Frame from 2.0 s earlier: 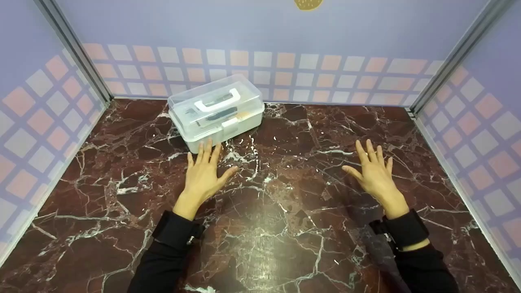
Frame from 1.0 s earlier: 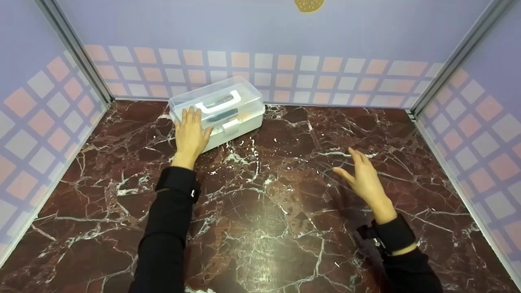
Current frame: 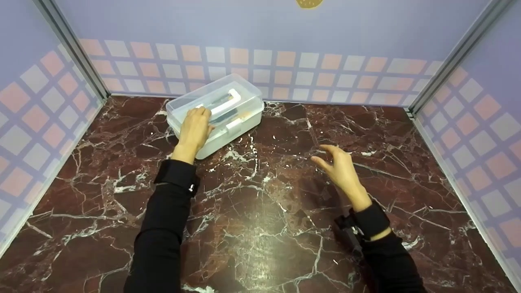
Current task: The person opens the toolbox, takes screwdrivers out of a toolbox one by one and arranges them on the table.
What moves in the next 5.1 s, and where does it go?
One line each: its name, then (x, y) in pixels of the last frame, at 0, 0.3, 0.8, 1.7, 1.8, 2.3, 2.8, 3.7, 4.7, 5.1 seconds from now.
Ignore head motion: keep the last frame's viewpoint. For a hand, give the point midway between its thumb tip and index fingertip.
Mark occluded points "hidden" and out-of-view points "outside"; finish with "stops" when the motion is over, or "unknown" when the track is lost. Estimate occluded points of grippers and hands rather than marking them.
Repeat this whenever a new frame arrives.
white toolbox with clear lid: (216, 115) (218, 121) (230, 132) (252, 146) (254, 148) (264, 153) (273, 162) (288, 178) stops
left hand: (210, 119) (221, 125) (245, 134) (273, 150) (276, 151) (254, 134) (258, 144) (270, 164) stops
right hand: (313, 149) (302, 142) (286, 123) (278, 119) (279, 121) (286, 124) (297, 132) (312, 148) (313, 168) (316, 166)

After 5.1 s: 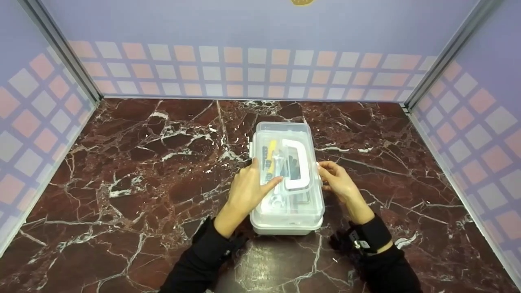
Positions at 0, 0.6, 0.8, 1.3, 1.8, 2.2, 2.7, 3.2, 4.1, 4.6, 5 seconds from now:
white toolbox with clear lid: (286, 178) (286, 178) (286, 178) (286, 178) (285, 176) (283, 175) (281, 173) (280, 173) (274, 174) (256, 177) (250, 179)
left hand: (267, 164) (267, 164) (267, 164) (267, 165) (261, 161) (254, 161) (275, 171) (307, 190) (256, 175) (185, 185) (173, 202)
right hand: (313, 164) (316, 164) (318, 159) (313, 159) (309, 152) (306, 149) (297, 140) (294, 139) (312, 186) stops

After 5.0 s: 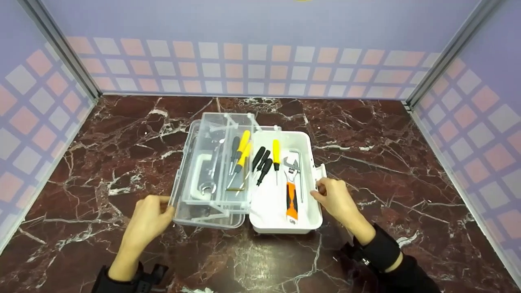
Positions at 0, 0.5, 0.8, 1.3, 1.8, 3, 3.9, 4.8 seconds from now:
black-handled screwdriver: (261, 177) (261, 177) (261, 177) (261, 177) (261, 177) (258, 177) (268, 163) (370, 155)
left hand: (172, 200) (172, 211) (170, 199) (180, 158) (185, 164) stops
right hand: (311, 189) (311, 188) (311, 188) (310, 188) (310, 187) (254, 165) (260, 153) (364, 145)

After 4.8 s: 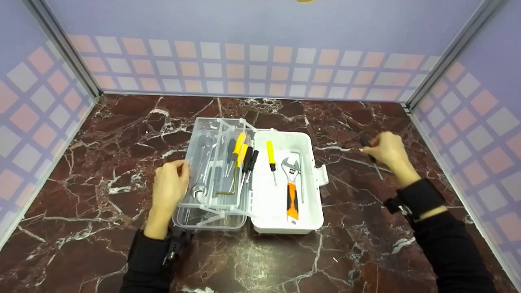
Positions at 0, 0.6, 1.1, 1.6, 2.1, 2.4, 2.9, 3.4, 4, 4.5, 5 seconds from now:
black-handled screwdriver: (371, 156) (407, 178) (412, 184) (417, 189) stops
right hand: (364, 147) (399, 170) unknown

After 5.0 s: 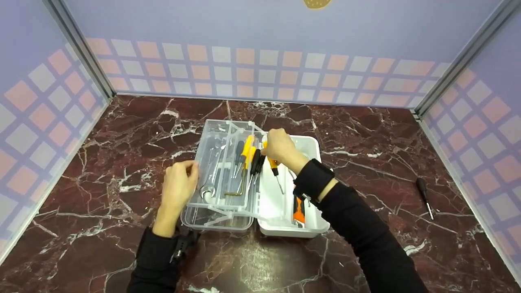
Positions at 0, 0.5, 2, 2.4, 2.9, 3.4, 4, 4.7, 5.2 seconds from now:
yellow-handled screwdriver: (274, 167) (279, 145) (411, 182) (416, 191) (416, 194) stops
right hand: (264, 147) (271, 130) (404, 165) (409, 176) (409, 177) (409, 178) (412, 163) (332, 140) (278, 148)

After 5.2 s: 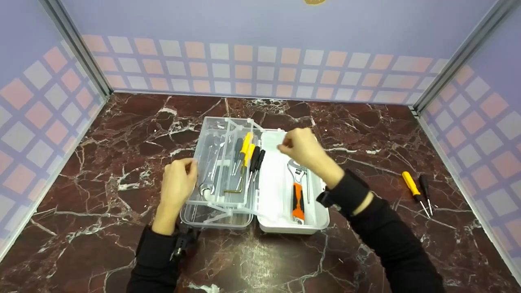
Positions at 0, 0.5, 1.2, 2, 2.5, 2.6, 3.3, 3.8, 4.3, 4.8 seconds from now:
black-handled screwdriver: (258, 168) (258, 168) (264, 165) (274, 153) (325, 141) (334, 144) (396, 176) (400, 187) stops
right hand: (278, 145) (264, 156) (262, 154) (271, 148) (315, 140) (327, 141) (387, 166) (394, 176) (393, 179) (391, 171)

